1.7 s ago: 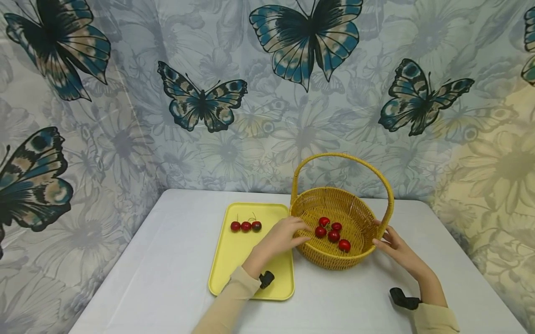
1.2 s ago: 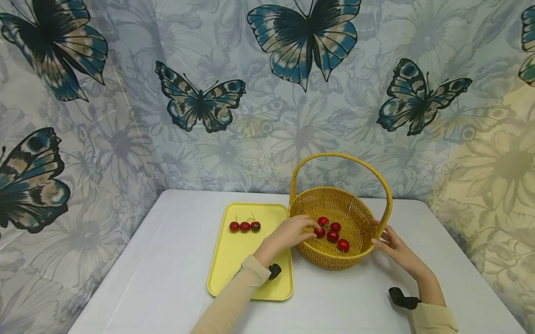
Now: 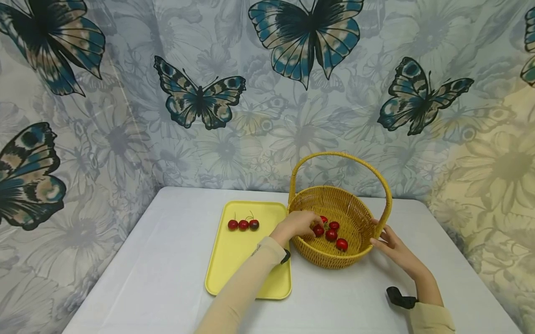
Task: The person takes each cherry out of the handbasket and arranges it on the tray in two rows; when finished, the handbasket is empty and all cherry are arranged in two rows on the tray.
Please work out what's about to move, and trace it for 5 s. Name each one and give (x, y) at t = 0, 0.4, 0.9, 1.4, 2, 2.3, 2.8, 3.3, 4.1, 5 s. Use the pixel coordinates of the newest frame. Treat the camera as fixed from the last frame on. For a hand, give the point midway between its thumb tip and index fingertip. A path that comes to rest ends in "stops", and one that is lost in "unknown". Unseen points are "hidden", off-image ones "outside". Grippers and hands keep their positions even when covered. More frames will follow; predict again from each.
red cherry: (318, 231) (319, 233) (320, 231) (322, 225) (320, 223) (315, 222) (300, 223) (284, 217) (268, 222) (263, 224)
left hand: (327, 234) (328, 236) (330, 235) (332, 228) (331, 226) (325, 223) (309, 223) (293, 219) (277, 224) (273, 225)

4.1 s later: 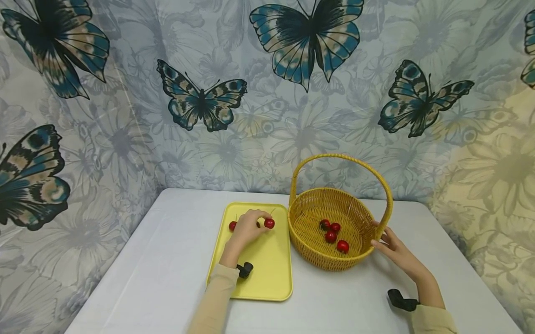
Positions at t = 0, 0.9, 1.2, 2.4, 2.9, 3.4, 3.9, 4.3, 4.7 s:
left hand: (278, 225) (274, 226) (274, 227) (306, 221) (317, 221) (325, 225) (331, 226) stops

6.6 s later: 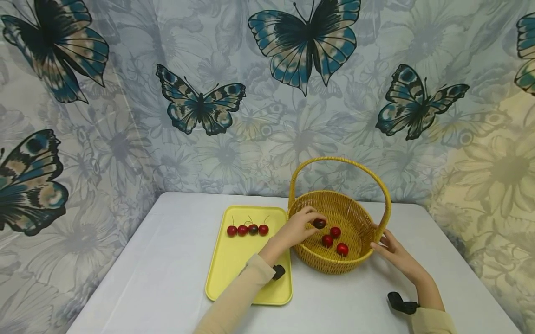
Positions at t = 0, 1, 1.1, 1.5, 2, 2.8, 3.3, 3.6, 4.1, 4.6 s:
dark red cherry: (319, 223) (309, 229) (307, 230) (294, 237) (278, 241) (248, 242) (235, 244) (230, 245) stops
left hand: (330, 225) (322, 231) (319, 232) (306, 237) (289, 244) (258, 244) (245, 245) (240, 248) stops

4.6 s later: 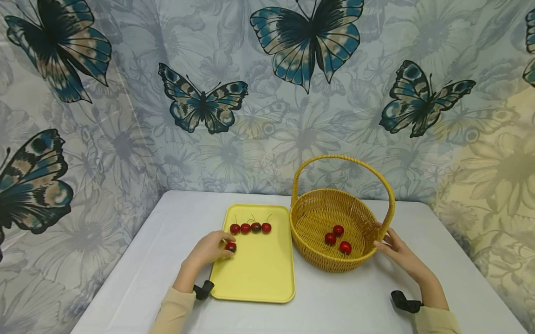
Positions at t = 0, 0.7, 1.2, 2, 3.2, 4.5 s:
left hand: (241, 249) (245, 246) (255, 247) (283, 253) (330, 239) (342, 238)

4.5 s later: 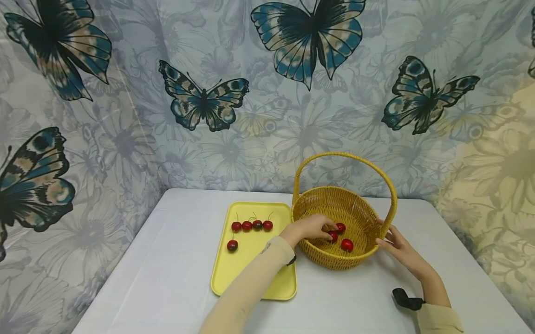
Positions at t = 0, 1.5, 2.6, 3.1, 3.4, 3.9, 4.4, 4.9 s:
red cherry: (333, 237) (336, 229) (330, 228) (326, 230) (320, 230) (303, 230) (287, 229) (273, 232)
left hand: (344, 236) (346, 231) (340, 229) (337, 231) (331, 230) (315, 231) (298, 230) (283, 233)

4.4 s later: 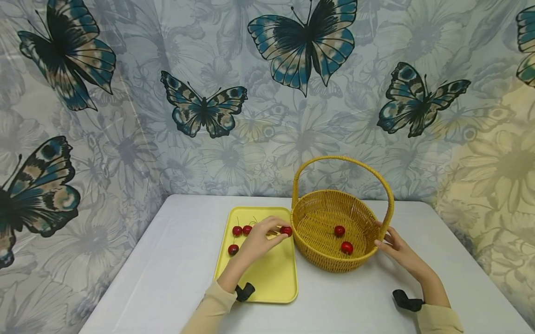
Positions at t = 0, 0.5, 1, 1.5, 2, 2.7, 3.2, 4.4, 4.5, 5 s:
red cherry: (286, 231) (272, 235) (261, 239) (251, 242) (249, 245) (245, 248) (244, 249) hidden hidden hidden
left hand: (297, 232) (282, 236) (270, 241) (261, 243) (258, 247) (256, 252) (255, 252) (269, 248) (272, 247) (294, 246)

